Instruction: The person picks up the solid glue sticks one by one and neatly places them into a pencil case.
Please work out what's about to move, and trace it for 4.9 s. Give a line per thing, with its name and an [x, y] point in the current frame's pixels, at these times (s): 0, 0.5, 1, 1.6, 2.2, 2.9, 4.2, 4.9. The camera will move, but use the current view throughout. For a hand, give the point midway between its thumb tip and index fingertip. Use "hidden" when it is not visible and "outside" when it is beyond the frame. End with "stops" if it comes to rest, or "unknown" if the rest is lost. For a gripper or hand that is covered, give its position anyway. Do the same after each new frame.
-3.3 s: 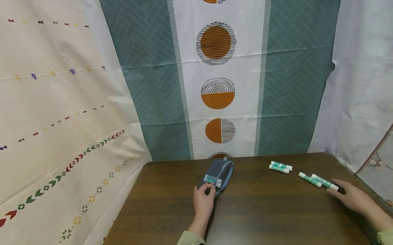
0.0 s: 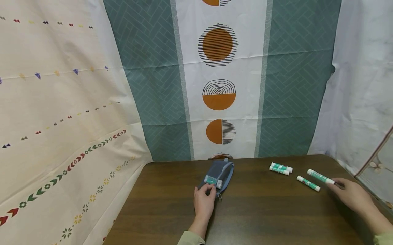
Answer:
white and green glue stick: [321, 177] [304, 173] [288, 174] [269, 176] [253, 177] [243, 178] [230, 179] [227, 178]
right hand: [331, 181] [312, 176] [295, 177] [274, 179] [258, 180] [248, 181] [235, 181] [232, 182]

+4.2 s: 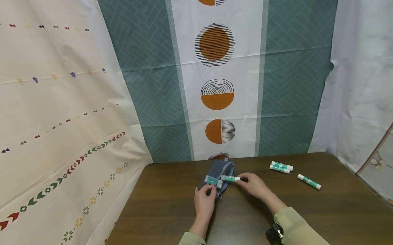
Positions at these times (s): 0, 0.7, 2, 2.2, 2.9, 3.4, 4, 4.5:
white and green glue stick: [230, 178] [227, 178] [227, 179] [226, 179] [219, 177] stops
right hand: [235, 181] [232, 181] [233, 183] [232, 183] [226, 181] stops

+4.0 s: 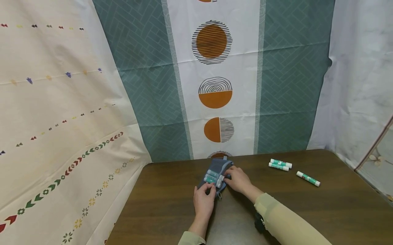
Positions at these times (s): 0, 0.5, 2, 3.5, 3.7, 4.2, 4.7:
right hand: [222, 179] [223, 179] [229, 183] [268, 180] [275, 181] [287, 179] [299, 177]

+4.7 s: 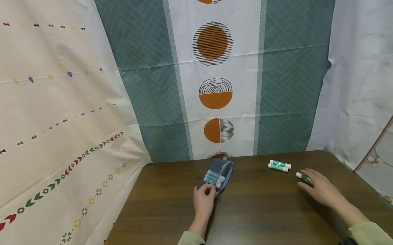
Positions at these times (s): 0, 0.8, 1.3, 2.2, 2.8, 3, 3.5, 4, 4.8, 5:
right hand: [299, 177] [310, 181] [312, 182] [315, 184] [316, 185] [316, 186] [316, 186] [317, 186] [315, 183] [313, 182]

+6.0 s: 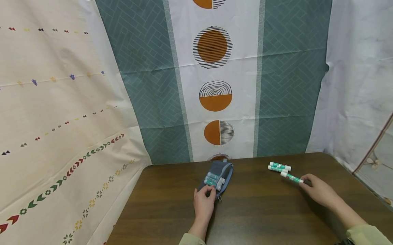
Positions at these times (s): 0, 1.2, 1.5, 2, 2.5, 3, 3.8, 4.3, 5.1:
white and green glue stick: [292, 178] [277, 179] [274, 180] [268, 181] [260, 182] [254, 182] [245, 180] [240, 179] [232, 177]
right hand: [300, 181] [283, 183] [280, 184] [274, 185] [265, 186] [260, 186] [251, 186] [245, 184] [237, 181]

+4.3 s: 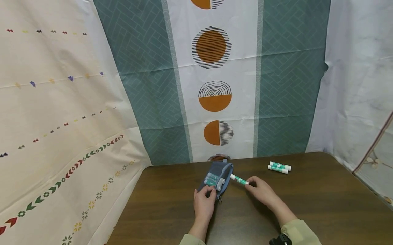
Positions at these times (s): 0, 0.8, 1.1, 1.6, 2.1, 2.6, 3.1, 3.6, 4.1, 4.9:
white and green glue stick: [239, 180] [232, 177] [230, 176] [225, 174] [221, 173] [219, 174] stops
right hand: [245, 185] [237, 182] [234, 180] [230, 177] [227, 177] [225, 176] [224, 176] [224, 176] [227, 175] [231, 177]

